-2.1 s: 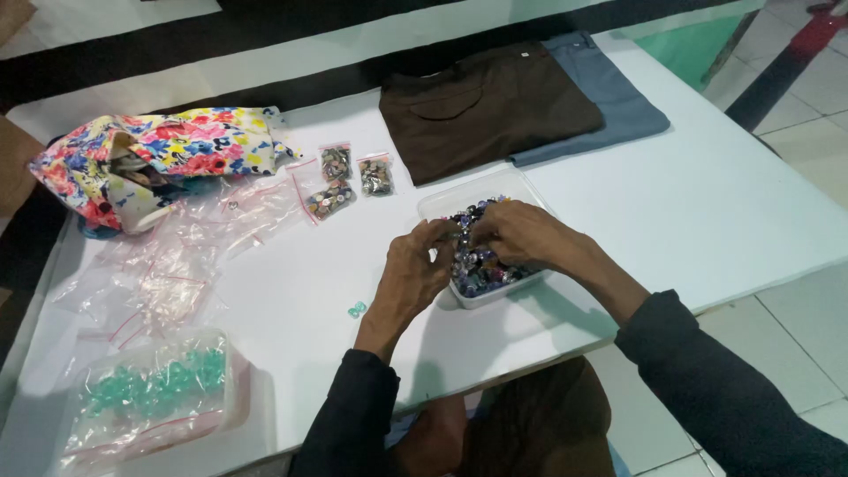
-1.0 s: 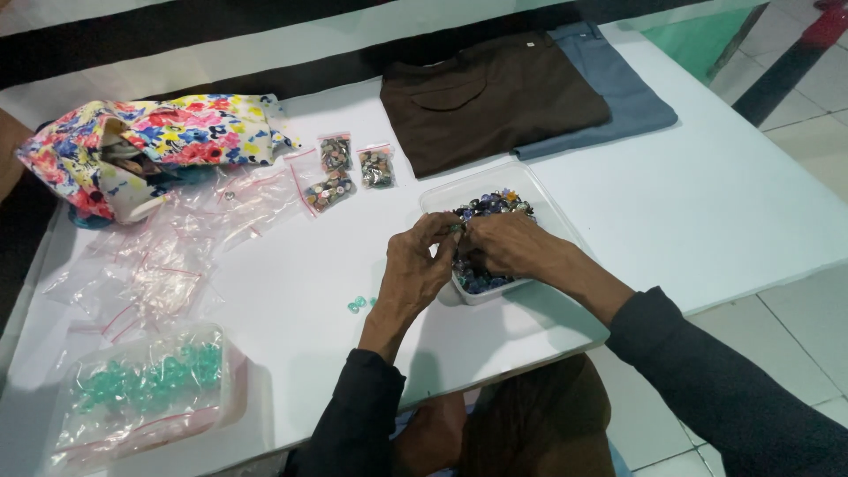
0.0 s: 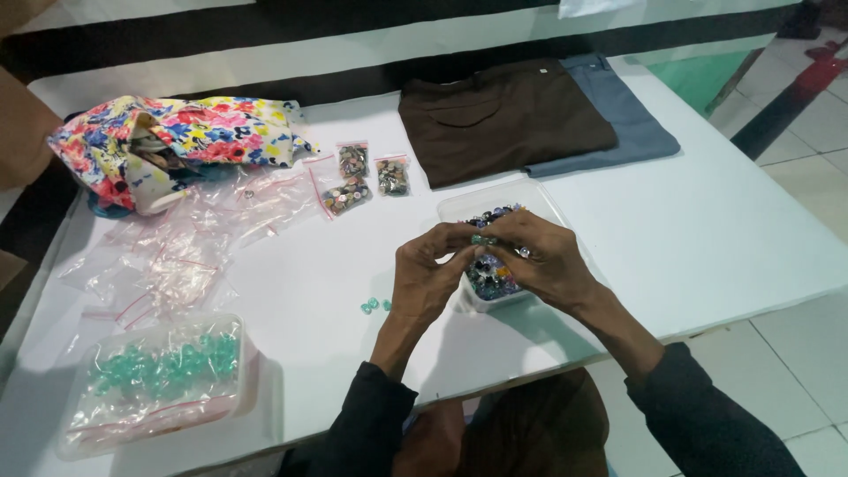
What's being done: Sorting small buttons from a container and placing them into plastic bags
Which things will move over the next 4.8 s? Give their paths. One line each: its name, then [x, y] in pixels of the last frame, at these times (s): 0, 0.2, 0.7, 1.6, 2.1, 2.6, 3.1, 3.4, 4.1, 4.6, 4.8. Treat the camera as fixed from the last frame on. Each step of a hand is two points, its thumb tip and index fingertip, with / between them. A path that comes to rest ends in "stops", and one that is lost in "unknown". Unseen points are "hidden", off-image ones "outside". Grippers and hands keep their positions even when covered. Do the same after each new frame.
left hand: [486, 251]/[483, 230] [466, 258]/[461, 242] [361, 330]/[356, 321] [371, 323]/[365, 299] [370, 321]/[370, 303] [373, 324]/[374, 304] [373, 330]/[368, 304] [373, 332]/[365, 306] [377, 322]/[367, 295] [487, 281]/[499, 280] [477, 283]/[491, 281]
right hand: [486, 244]/[480, 235] [464, 252]/[456, 245] [386, 323]/[381, 318] [382, 321]/[375, 298] [384, 323]/[379, 295] [385, 323]/[381, 294] [386, 327]/[382, 297] [387, 326]/[383, 298] [396, 325]/[390, 294] [515, 285]/[511, 278] [509, 268]/[504, 263]

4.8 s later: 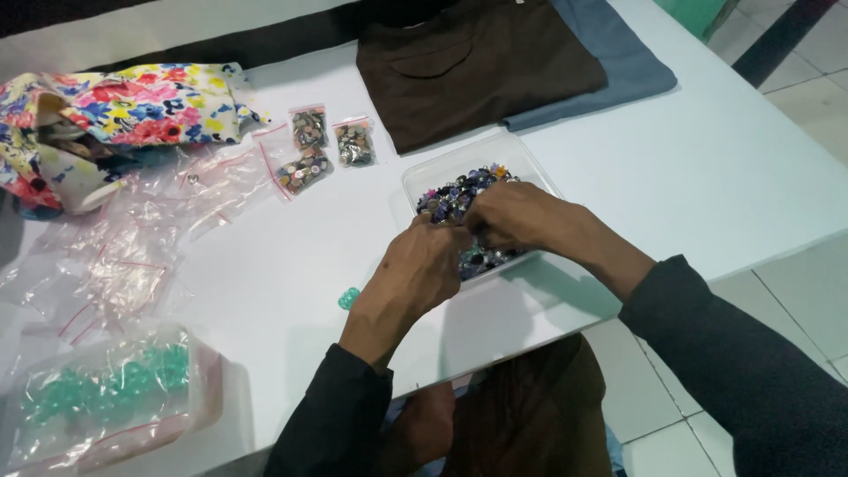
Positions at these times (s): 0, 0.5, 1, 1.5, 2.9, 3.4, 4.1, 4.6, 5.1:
left hand: [451, 261]/[467, 256] [463, 240]/[463, 243] [442, 227]/[458, 220] [454, 239]/[460, 241] [452, 187]/[448, 181] [442, 188]/[439, 180] [441, 190]/[441, 181] [454, 195]/[456, 181] [415, 213]/[410, 204]
right hand: [486, 240]/[481, 234] [498, 238]/[491, 231] [488, 245]/[484, 240] [480, 215]/[476, 216] [449, 262]/[452, 246] [461, 277]/[465, 271] [473, 215]/[464, 214] [477, 199]/[465, 189] [433, 214]/[420, 197]

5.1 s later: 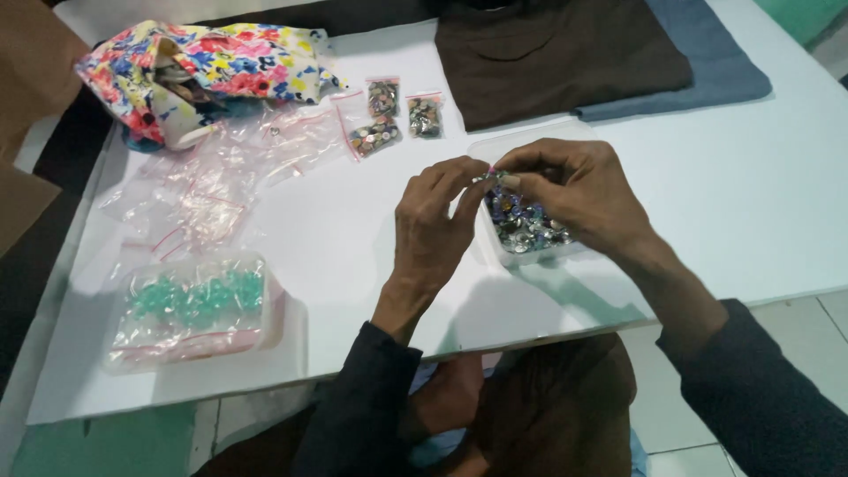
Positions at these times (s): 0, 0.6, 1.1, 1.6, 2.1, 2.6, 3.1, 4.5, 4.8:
left hand: [488, 181]/[487, 171] [388, 294]/[386, 282] [387, 283]/[399, 265] [383, 283]/[393, 267] [392, 294]/[395, 286] [391, 295]/[394, 288] [390, 296]/[393, 288] [398, 275]/[392, 252] [393, 283]/[385, 255]
right hand: [507, 184]/[497, 166] [436, 266]/[421, 256] [431, 265]/[413, 258] [432, 265]/[419, 254] [424, 284]/[417, 272] [425, 292]/[411, 287] [426, 284]/[415, 277] [406, 276]/[403, 245] [407, 282]/[405, 249]

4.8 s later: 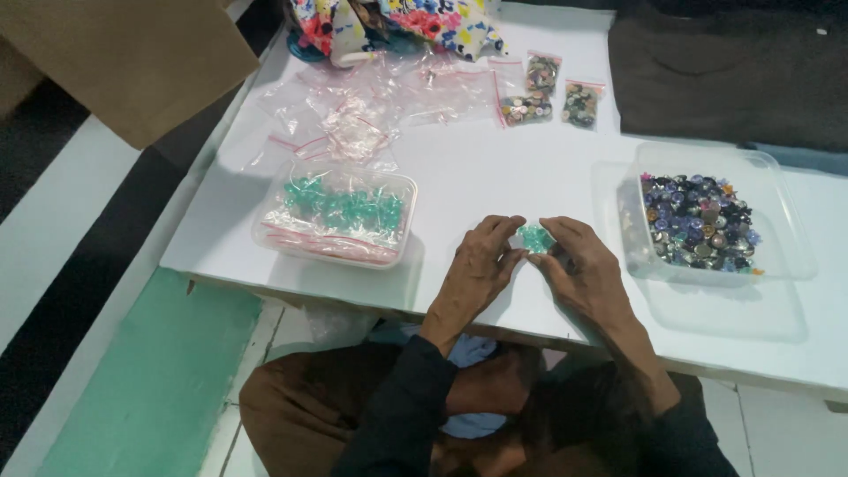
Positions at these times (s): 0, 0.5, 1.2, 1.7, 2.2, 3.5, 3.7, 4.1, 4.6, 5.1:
small clear zip bag: hidden hidden hidden [378, 139] [412, 92] [567, 166] [562, 164] [543, 175] [555, 170] [564, 175]
left hand: [525, 252]/[527, 222] [496, 241]/[502, 217] [469, 170]/[398, 142] [467, 193]/[460, 189] [460, 164]/[425, 132] [548, 192]/[546, 190] [551, 187]/[544, 191] [537, 183]/[530, 187] [557, 194]/[561, 182] [545, 203]/[555, 182]
right hand: [535, 255]/[544, 223] [515, 244]/[541, 214] [400, 135]/[389, 116] [391, 135]/[382, 135] [429, 65]/[425, 78] [600, 159]/[591, 154] [595, 160]/[590, 157] [542, 199]/[546, 173] [577, 198]/[580, 149] [578, 197]/[575, 157]

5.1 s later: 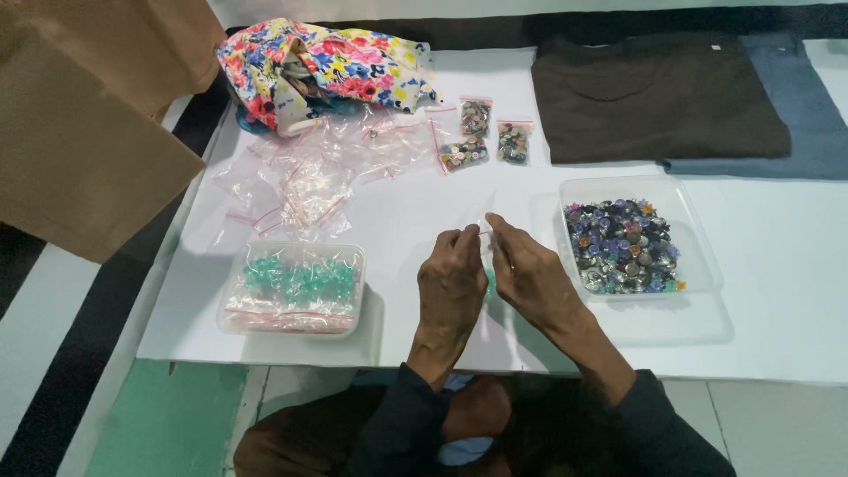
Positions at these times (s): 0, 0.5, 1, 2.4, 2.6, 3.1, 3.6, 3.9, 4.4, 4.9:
small cluster of teal buttons: [490, 280] [490, 280] [490, 280] [490, 280] [490, 280] [490, 280] [490, 280] [490, 280] [476, 276] [467, 283]
small clear zip bag: [480, 225] [488, 228] [503, 252] [501, 294] [505, 296] [500, 285] [475, 272] [453, 269] stops
left hand: [470, 250]/[474, 232] [477, 243]/[482, 225] [482, 248]/[491, 234] [491, 282]/[487, 283] [496, 282]/[484, 290] [492, 292]/[499, 283] [463, 263]/[460, 262] [437, 266]/[435, 263] [441, 270]/[437, 266] [443, 269]/[441, 260]
right hand: [494, 244]/[484, 212] [492, 252]/[480, 230] [516, 265]/[501, 266] [505, 302]/[504, 289] [515, 298]/[510, 292] [521, 282]/[513, 276] [496, 264]/[488, 242] [495, 289]/[482, 266] [493, 273]/[487, 262] [477, 257]/[476, 243]

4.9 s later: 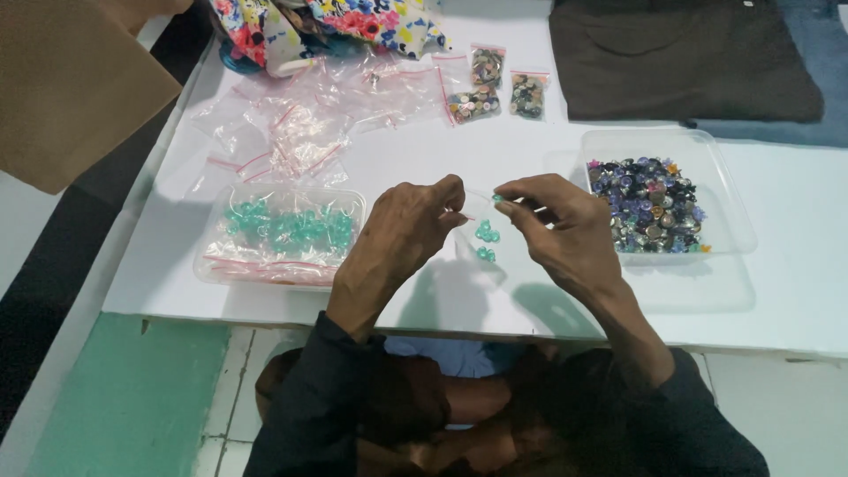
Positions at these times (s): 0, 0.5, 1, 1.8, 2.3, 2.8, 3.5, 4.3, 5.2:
small cluster of teal buttons: [486, 237] [486, 237] [486, 237] [480, 243] [457, 242] [448, 236] [456, 244] [473, 248] [462, 262]
small clear zip bag: [470, 223] [460, 221] [464, 222] [455, 219] [460, 224] [455, 219] [460, 226] [480, 226] [465, 245]
left hand: [458, 222]/[456, 211] [448, 222]/[445, 212] [449, 222]/[448, 211] [441, 217]/[438, 206] [449, 221]/[448, 211] [444, 215]/[437, 205] [454, 219]/[450, 213] [491, 228]/[475, 197] [472, 227]/[472, 227]
right hand: [498, 206]/[499, 190] [503, 211]/[493, 194] [510, 228]/[500, 217] [491, 241]/[478, 227] [486, 201]/[472, 188] [488, 262]/[484, 246] [467, 208]/[454, 197] [494, 225]/[512, 150] [478, 221]/[474, 219]

